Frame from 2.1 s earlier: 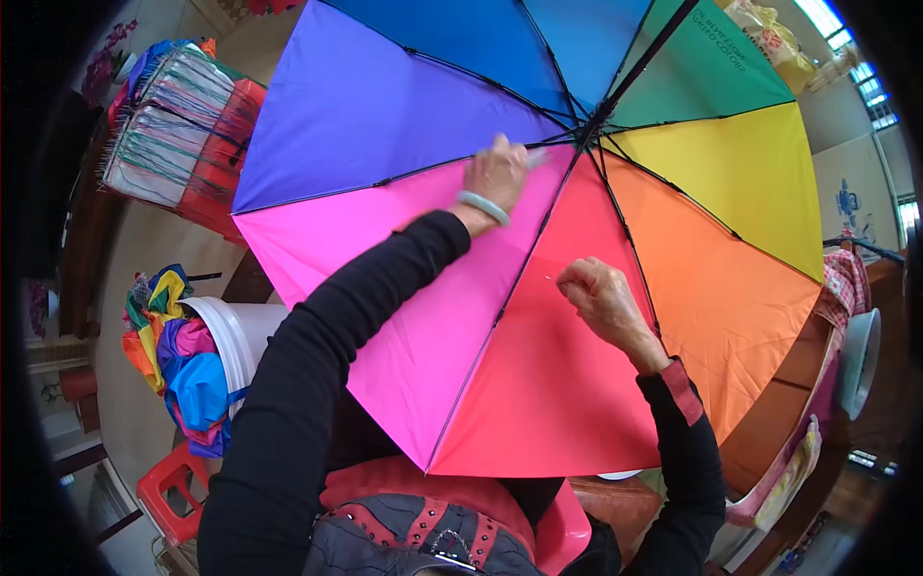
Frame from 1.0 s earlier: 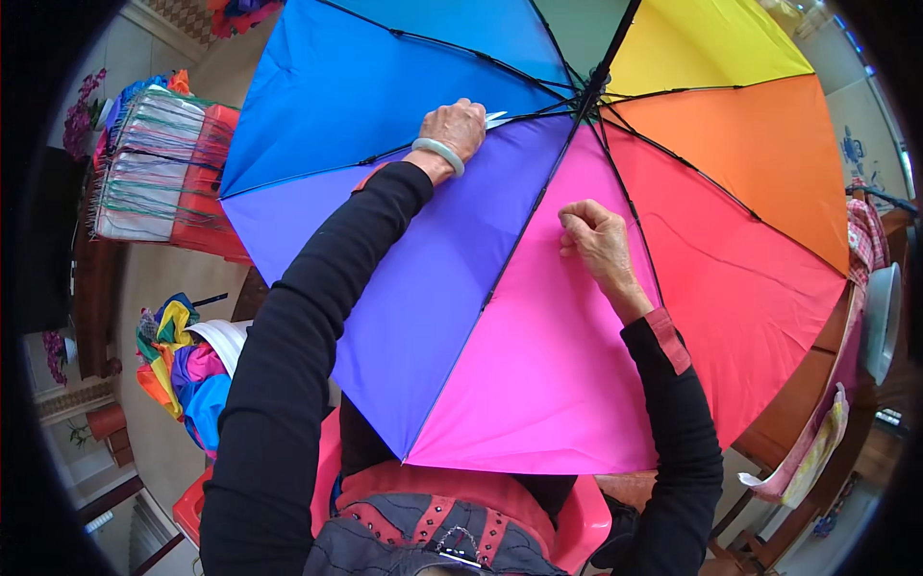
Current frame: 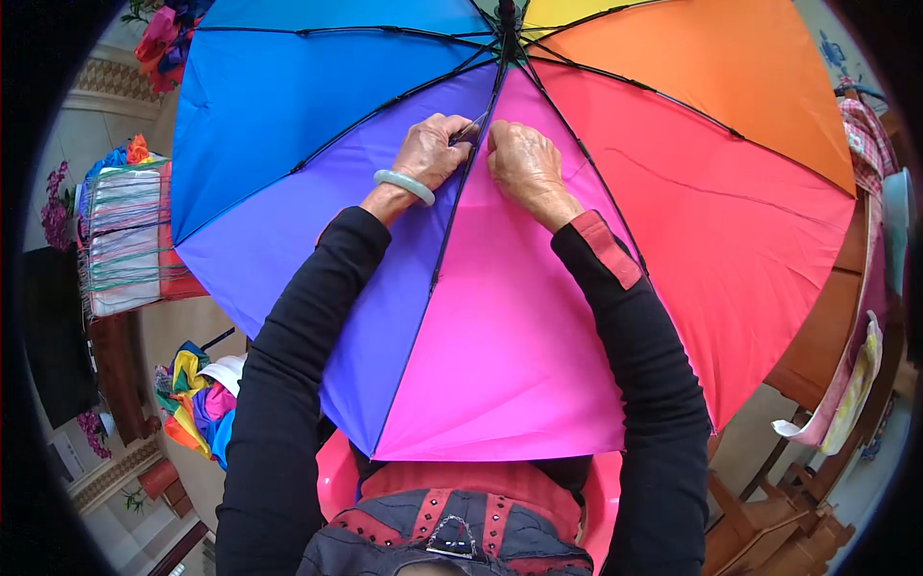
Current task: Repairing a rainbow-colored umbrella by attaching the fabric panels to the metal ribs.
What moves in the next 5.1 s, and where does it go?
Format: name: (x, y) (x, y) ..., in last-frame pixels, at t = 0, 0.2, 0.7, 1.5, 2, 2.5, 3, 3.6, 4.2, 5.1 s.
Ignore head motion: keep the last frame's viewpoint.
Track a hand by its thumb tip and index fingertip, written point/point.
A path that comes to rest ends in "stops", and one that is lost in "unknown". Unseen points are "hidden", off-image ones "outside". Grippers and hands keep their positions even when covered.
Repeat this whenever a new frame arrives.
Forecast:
rainbow umbrella: (505, 79) (507, 79) (507, 79) (506, 81) (507, 78) (510, 82) (515, 75) (520, 63) stops
small thread snips: (469, 130) (468, 135) (453, 115) (459, 116) (459, 120) (475, 122) (470, 125) (480, 118) (488, 112) (474, 102)
sewing needle with thread: (486, 135) (481, 136) (488, 141) (485, 140) (486, 138) (487, 136) (563, 108) (507, 139) hidden (556, 149)
left hand: (467, 145)/(470, 130) (466, 142)/(471, 131) (444, 132)/(443, 130) (451, 135)/(450, 133) (453, 134)/(453, 130) (463, 127)/(465, 124) (493, 150)/(478, 142) (503, 145)/(487, 136) (513, 139)/(497, 131) (481, 118)/(473, 120)
right hand: (499, 150)/(502, 148) (493, 143)/(495, 140) (503, 142)/(501, 136) (499, 141)/(496, 135) (497, 140)/(495, 133) (499, 137)/(496, 133) (574, 97)/(575, 100) (515, 128)/(522, 123) unknown

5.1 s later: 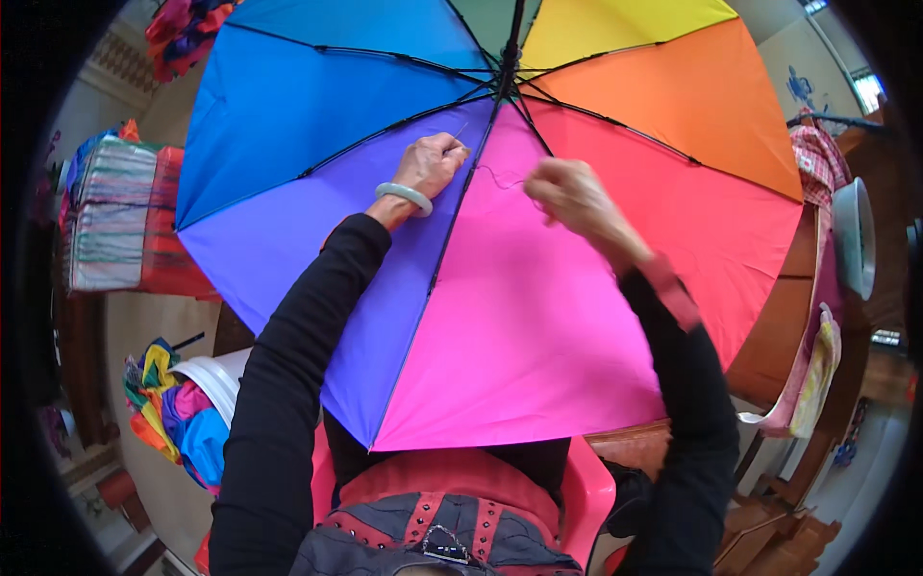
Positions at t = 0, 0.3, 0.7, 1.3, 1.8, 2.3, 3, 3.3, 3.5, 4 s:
small thread snips: (456, 138) (454, 147) (464, 157) (451, 148) (452, 150) (453, 151) (444, 156) (455, 150) (460, 152) (468, 150)
sewing needle with thread: (525, 183) (478, 171) (473, 167) (473, 172) (472, 172) (472, 171) (476, 167) (479, 167) stops
left hand: (461, 153)/(452, 155) (452, 163)/(450, 158) (459, 166)/(460, 160) (442, 161)/(440, 158) (444, 161)/(444, 159) (445, 159)/(445, 157) (445, 161)/(445, 159) (452, 160)/(453, 158) (458, 161)/(459, 159) (462, 165)/(462, 161)
right hand: (533, 185)/(536, 194) (492, 172)/(492, 171) (484, 170)/(483, 169) (481, 184)/(489, 164) (477, 184)/(487, 162) (476, 183)/(487, 162) (489, 180)/(486, 160) (490, 179)/(486, 162) (494, 167)/(491, 160) (489, 165)/(486, 174)

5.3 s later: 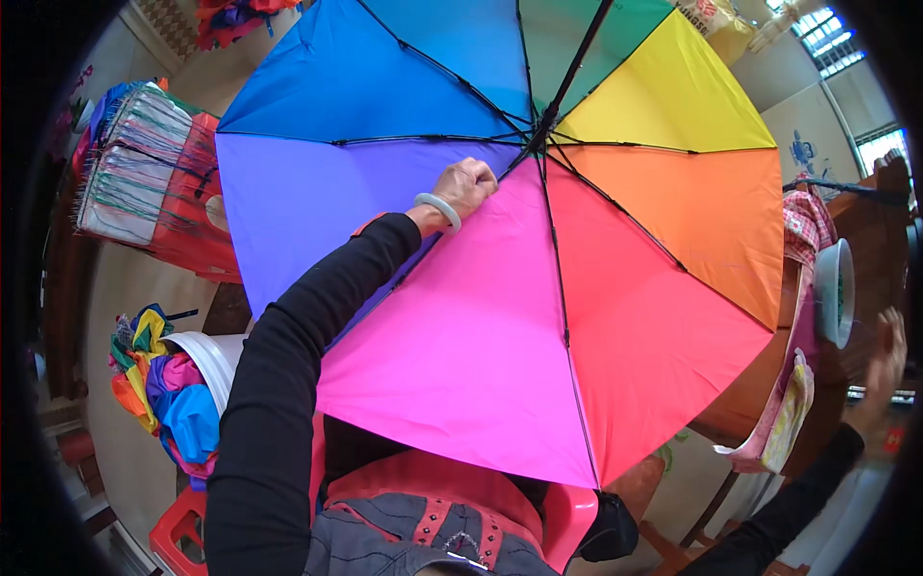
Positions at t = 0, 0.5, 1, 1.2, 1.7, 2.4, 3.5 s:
rainbow umbrella: (532, 156) (534, 151) (534, 155) (522, 156) (531, 156) (528, 159) (513, 166)
small thread snips: (485, 176) (465, 157) (473, 169) (461, 168) (467, 168) (477, 190) (446, 172)
sewing needle with thread: (888, 314) (479, 191) (770, 234) (740, 218) (527, 183) (634, 185) (777, 156)
left hand: (492, 182)/(490, 178) (485, 169)/(481, 173) (485, 185)/(478, 190) (472, 185)/(465, 190) (477, 185)/(469, 189) (480, 198)/(473, 192) (466, 187)/(463, 192)
right hand: (883, 326)/(885, 312) (482, 199)/(482, 193) (777, 229)/(770, 223) (750, 216)/(744, 212) (528, 197)/(535, 196) (632, 188)/(633, 192) (779, 163)/(766, 158)

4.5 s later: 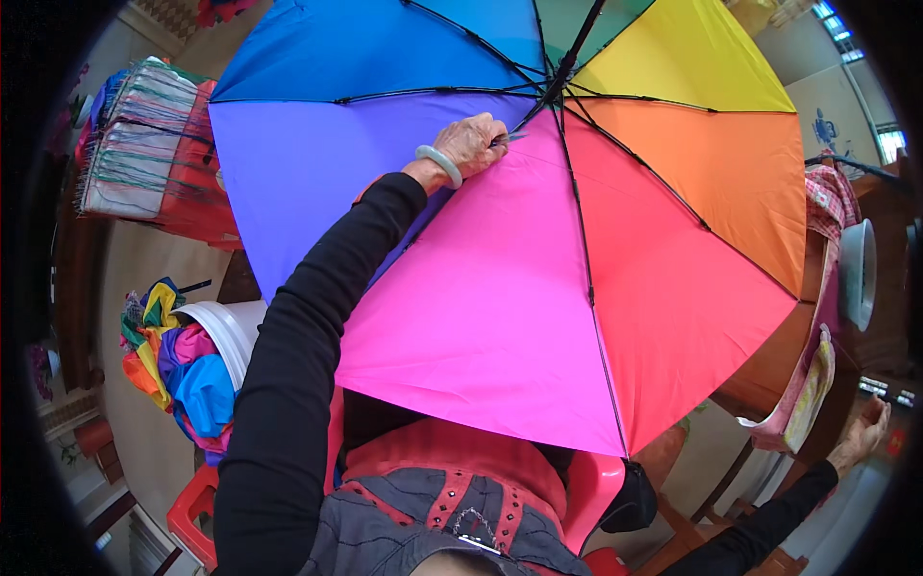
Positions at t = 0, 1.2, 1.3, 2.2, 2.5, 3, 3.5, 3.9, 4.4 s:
rainbow umbrella: (548, 112) (544, 108) (547, 95) (541, 93) (533, 91) stops
small thread snips: (506, 138) (493, 138) (487, 111) (491, 122) (479, 121) (491, 126) (477, 108) stops
sewing needle with thread: (881, 403) (830, 336) (798, 312) (555, 139) (516, 134) (510, 130) stops
left hand: (496, 146)/(494, 140) (471, 142)/(468, 144) (469, 127)/(462, 125) (500, 129)/(495, 135) (483, 130)/(485, 121) (486, 131)/(489, 125) (478, 125)/(476, 121) stops
right hand: (883, 411)/(884, 404) (833, 346)/(838, 335) (806, 314)/(804, 307) (559, 141)/(557, 140) (528, 138)/(526, 139) (517, 136)/(513, 132) stops

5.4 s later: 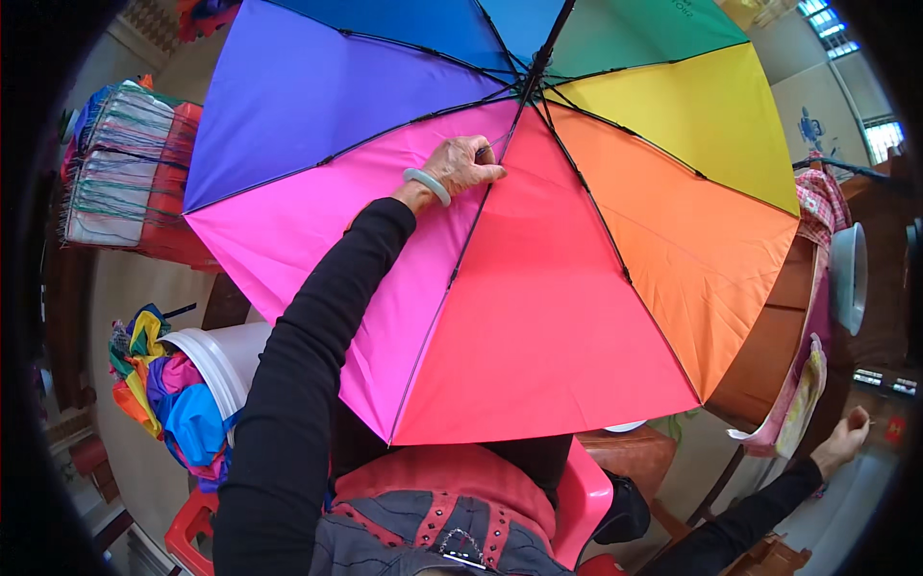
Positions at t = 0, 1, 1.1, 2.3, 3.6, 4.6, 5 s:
small thread snips: (482, 153) (488, 150) (489, 150) (488, 151) (499, 155) (468, 134) (467, 138)
sewing needle with thread: (862, 415) (502, 163) (503, 163) (501, 174) (868, 309) (518, 192) (512, 172)
left hand: (499, 172)/(485, 167) (488, 162)/(488, 155) (488, 163)/(488, 155) (479, 163)/(477, 160) (501, 178)/(487, 155) (486, 153)/(486, 155) (481, 154)/(479, 156)
right hand: (863, 380)/(861, 379) (513, 168)/(512, 168) (512, 168)/(512, 167) (506, 186)/(515, 170) (862, 303)/(861, 313) (534, 194)/(529, 189) (521, 165)/(517, 158)

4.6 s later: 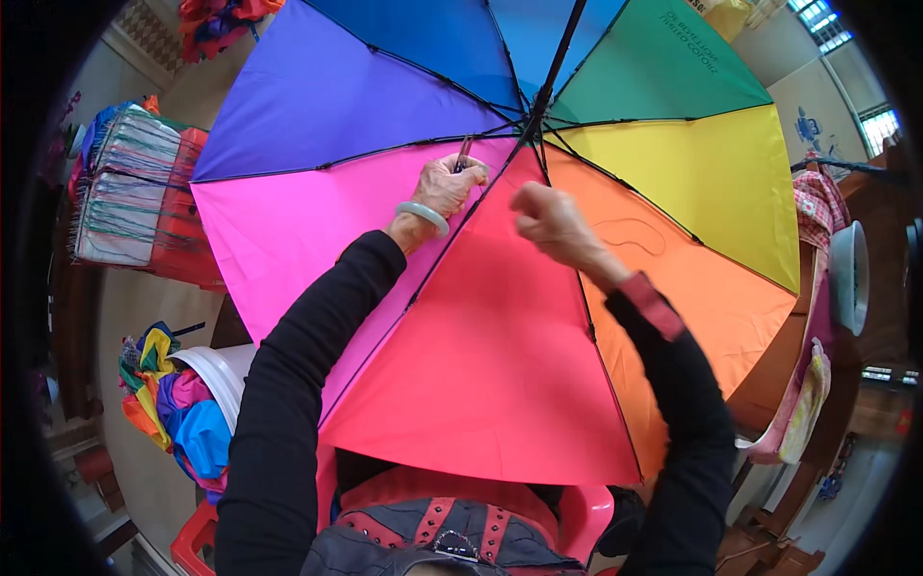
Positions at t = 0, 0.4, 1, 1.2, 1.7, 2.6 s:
sewing needle with thread: (513, 210) (508, 189) (799, 235) (668, 176) (542, 175) (546, 192)
left hand: (481, 172)/(482, 174) (477, 173)/(475, 175) (487, 182)/(481, 188) (473, 184)/(468, 189) (482, 184)/(476, 190) (480, 171)/(480, 177)
right hand: (530, 212)/(525, 206) (517, 182)/(514, 175) (803, 226)/(798, 220) (683, 174)/(675, 167) (531, 182)/(541, 185) (553, 193)/(550, 191)

